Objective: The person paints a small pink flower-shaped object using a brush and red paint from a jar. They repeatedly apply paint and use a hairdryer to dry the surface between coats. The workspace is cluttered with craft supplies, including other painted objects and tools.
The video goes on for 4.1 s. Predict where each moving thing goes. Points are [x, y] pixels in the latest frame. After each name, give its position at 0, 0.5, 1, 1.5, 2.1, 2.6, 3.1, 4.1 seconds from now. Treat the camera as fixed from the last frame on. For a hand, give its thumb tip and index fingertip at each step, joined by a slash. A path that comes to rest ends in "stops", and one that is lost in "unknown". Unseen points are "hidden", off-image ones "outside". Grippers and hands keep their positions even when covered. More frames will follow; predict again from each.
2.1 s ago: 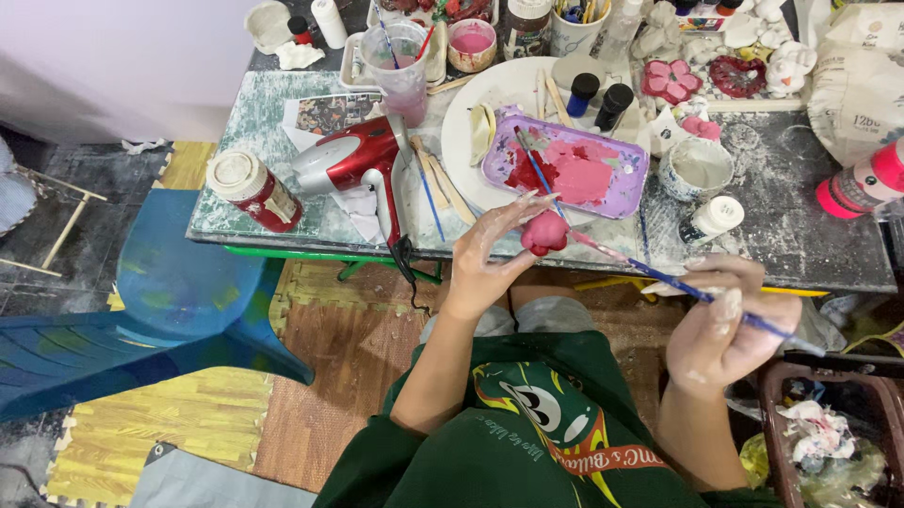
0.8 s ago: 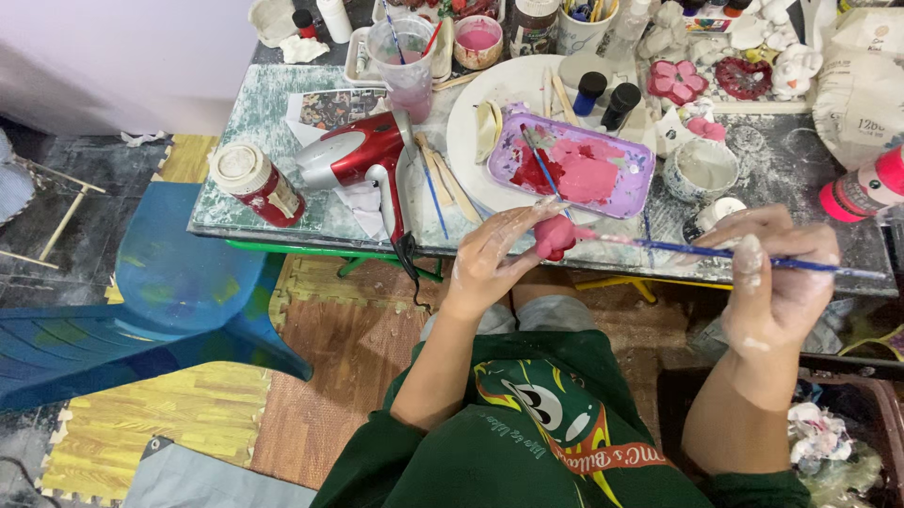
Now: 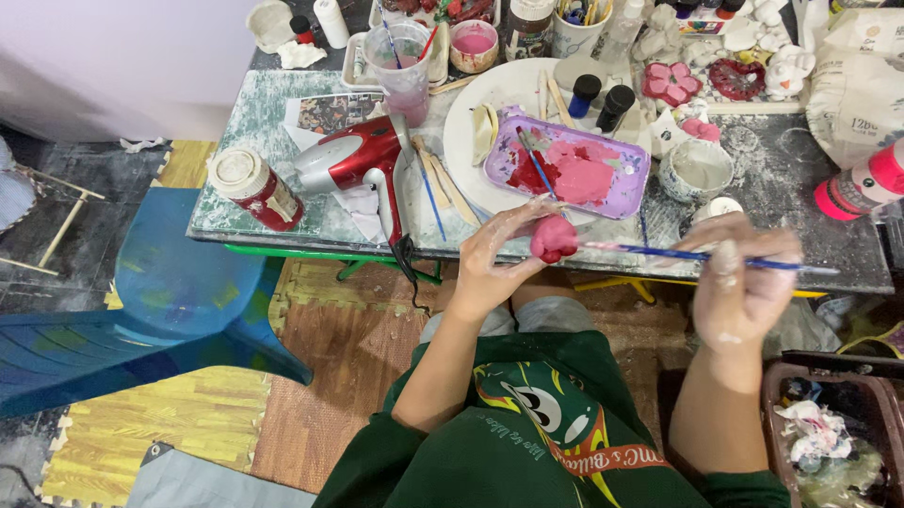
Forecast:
long blue paintbrush with pink tip: [702, 255] [666, 263] [709, 251] [714, 245] [721, 259] [690, 283] [650, 307] [656, 300]
left hand: [549, 259]/[535, 202] [553, 258]/[534, 193] [547, 260]/[538, 202] [545, 260]/[539, 221] [540, 261]/[537, 216] [544, 256]/[539, 207] [548, 250]/[520, 184] [546, 247]/[514, 182]
right hand: [714, 247]/[731, 248] [699, 256]/[716, 261] [732, 238]/[743, 253] [734, 228]/[740, 246] [732, 235]/[743, 250] [698, 277]/[706, 275] [639, 305]/[657, 308] [657, 299]/[680, 294]

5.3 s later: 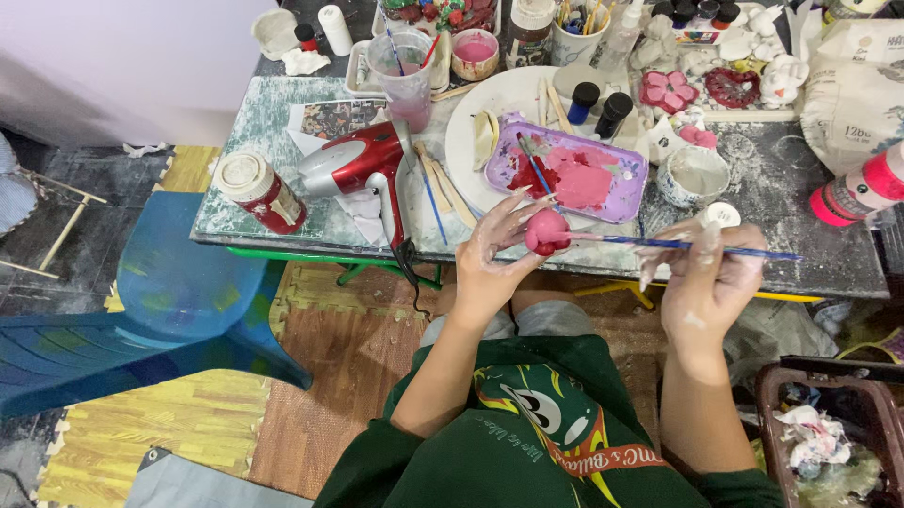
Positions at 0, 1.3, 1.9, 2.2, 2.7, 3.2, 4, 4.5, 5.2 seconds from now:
long blue paintbrush with pink tip: [677, 244] [689, 286] [687, 296] [709, 286] [702, 263] [686, 261] [701, 238] [703, 234] [679, 253]
right hand: [711, 239]/[710, 246] [709, 293]/[720, 284] [706, 294]/[716, 286] [732, 283]/[745, 280] [713, 249]/[720, 262] [696, 244]/[702, 261] [704, 217]/[712, 237] [711, 215]/[715, 238] [701, 244]/[702, 250]

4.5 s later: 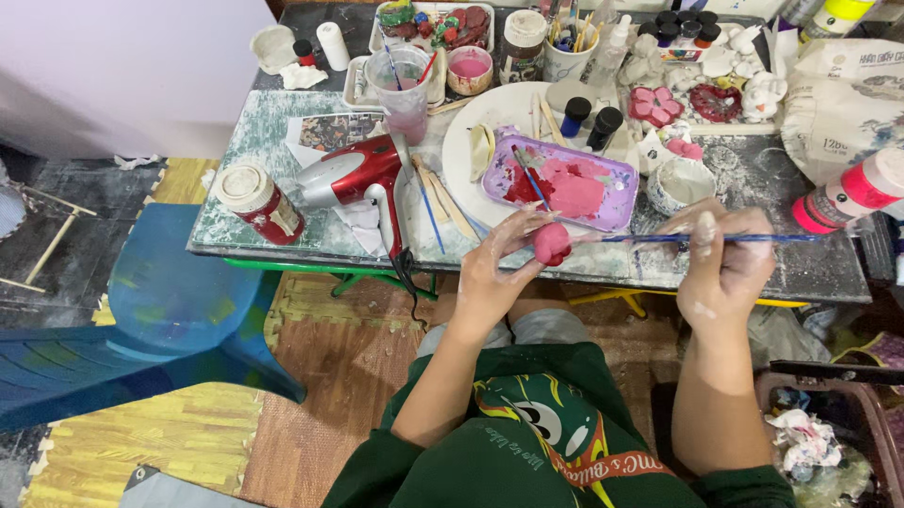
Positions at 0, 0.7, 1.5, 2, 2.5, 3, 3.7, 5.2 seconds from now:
small pink and red flower-shaped figurine: [551, 244] [545, 240] [542, 243] [540, 246] [534, 244] [532, 243] [536, 251] [547, 261]
long blue paintbrush with pink tip: [695, 237] [673, 255] [676, 252] [701, 241] [679, 293] [674, 298] [721, 288] [712, 263]
left hand: [545, 262]/[531, 203] [549, 260]/[520, 203] [545, 265]/[515, 205] [542, 270]/[511, 203] [538, 268]/[504, 197] [534, 267]/[501, 197] [539, 277]/[508, 204] [540, 279]/[539, 240]
right hand: [702, 218]/[706, 241] [693, 246]/[695, 252] [712, 245]/[708, 250] [745, 236]/[739, 245] [697, 300]/[704, 295] [692, 302]/[707, 294] [763, 296]/[756, 297] [755, 251]/[758, 260]

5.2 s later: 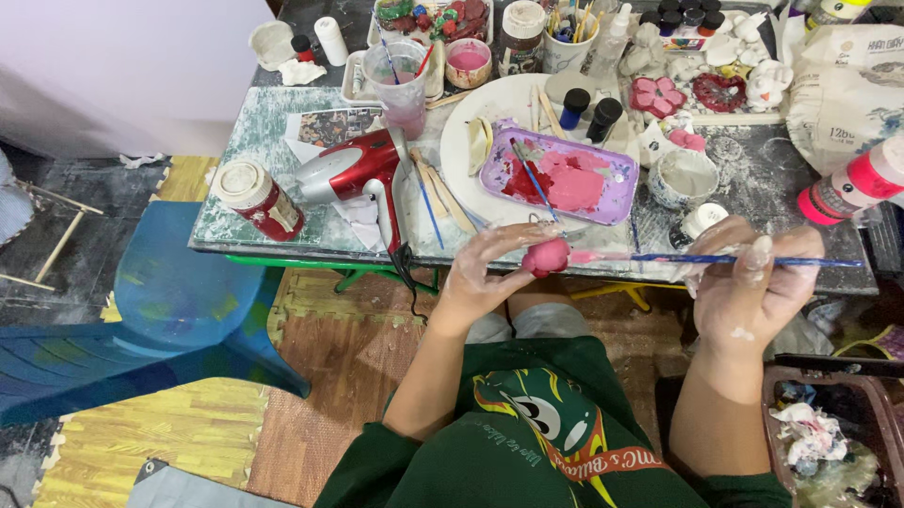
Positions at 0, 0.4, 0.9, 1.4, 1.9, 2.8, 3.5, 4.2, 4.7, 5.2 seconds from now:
small pink and red flower-shaped figurine: [545, 257] [545, 253] [543, 254] [536, 253] [540, 254] [474, 232] [474, 233] [473, 229] [476, 233] [481, 230]
long blue paintbrush with pink tip: [713, 258] [711, 249] [711, 237] [674, 231] [689, 245] [627, 195] [579, 271] [556, 291] [573, 286] [562, 301]
left hand: [538, 275]/[537, 235] [535, 270]/[509, 220] [536, 274]/[522, 217] [533, 274]/[485, 208] [534, 278]/[506, 209] [481, 248]/[421, 191] [481, 251]/[430, 197] [483, 248]/[426, 192] [486, 250]/[431, 196] [486, 253]/[434, 193]
right hand: [757, 246]/[762, 255] [718, 226]/[736, 239] [734, 215]/[742, 234] [707, 213]/[705, 231] [704, 222]/[717, 242] [648, 198]/[656, 207] [599, 265]/[588, 267] [579, 286]/[569, 281] [595, 279]/[579, 275] [586, 291]/[564, 284]

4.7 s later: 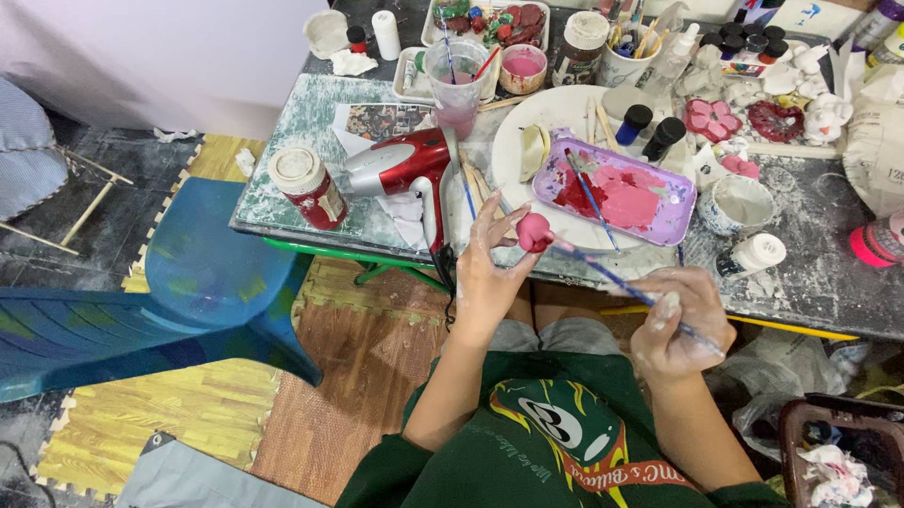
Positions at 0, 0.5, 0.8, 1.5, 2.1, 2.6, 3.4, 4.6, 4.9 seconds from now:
long blue paintbrush with pink tip: [636, 294] [626, 308] [614, 301] [617, 306] [724, 224] [708, 218] [672, 297] [669, 302] [688, 231]
left hand: [540, 251]/[494, 192] [539, 253]/[497, 189] [543, 253]/[498, 189] [542, 251]/[496, 188] [524, 251]/[470, 193] [533, 262]/[470, 194] [539, 273]/[480, 196] [546, 266]/[485, 196] [543, 254]/[487, 189]
right hand: [662, 289]/[642, 283] [653, 300]/[625, 292] [637, 296]/[622, 293] [637, 298]/[616, 298] [759, 248]/[756, 257] [737, 230]/[742, 241] [725, 310]/[740, 311] [699, 315]/[717, 323] [701, 242]/[704, 243]

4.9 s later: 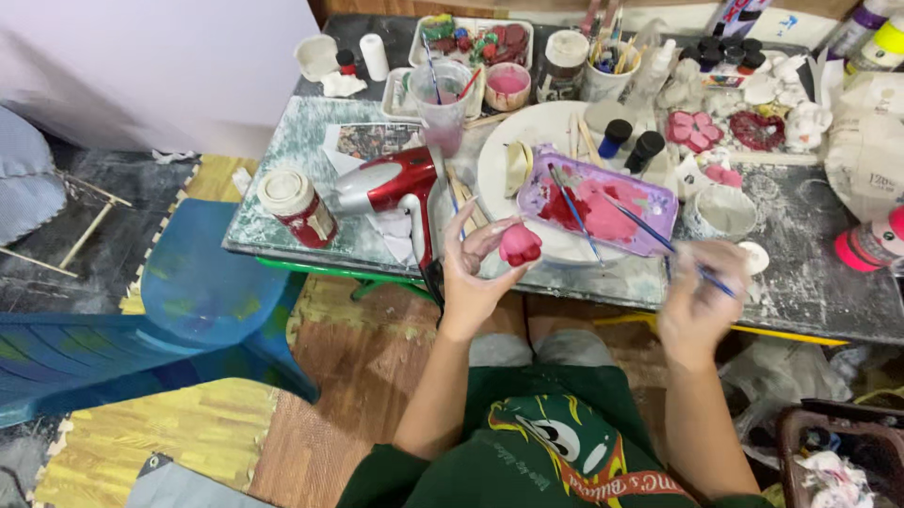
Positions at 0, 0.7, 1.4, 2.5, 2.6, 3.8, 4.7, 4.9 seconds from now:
small pink and red flower-shaped figurine: [520, 246] [439, 230] [365, 273] [416, 221] [412, 225] hidden [406, 242] [406, 242]
long blue paintbrush with pink tip: [664, 241] [591, 215] stops
red and silver hairdryer: [395, 182] [395, 182] [412, 184] [585, 147] [591, 152] [419, 160] [432, 208] [434, 217]
left hand: [529, 265]/[473, 202] [458, 247]/[395, 205] [387, 282]/[318, 260] [430, 235]/[397, 190] [427, 239]/[393, 195] [457, 210]/[379, 145] [429, 264]/[436, 257] [458, 257]/[466, 252]
right hand: [683, 251]/[686, 251] [576, 243]/[589, 207] [429, 223]/[451, 203] [600, 266]/[558, 216] [617, 261]/[569, 214] [479, 212]/[497, 157] [471, 284]/[477, 247] [465, 299]/[474, 253]

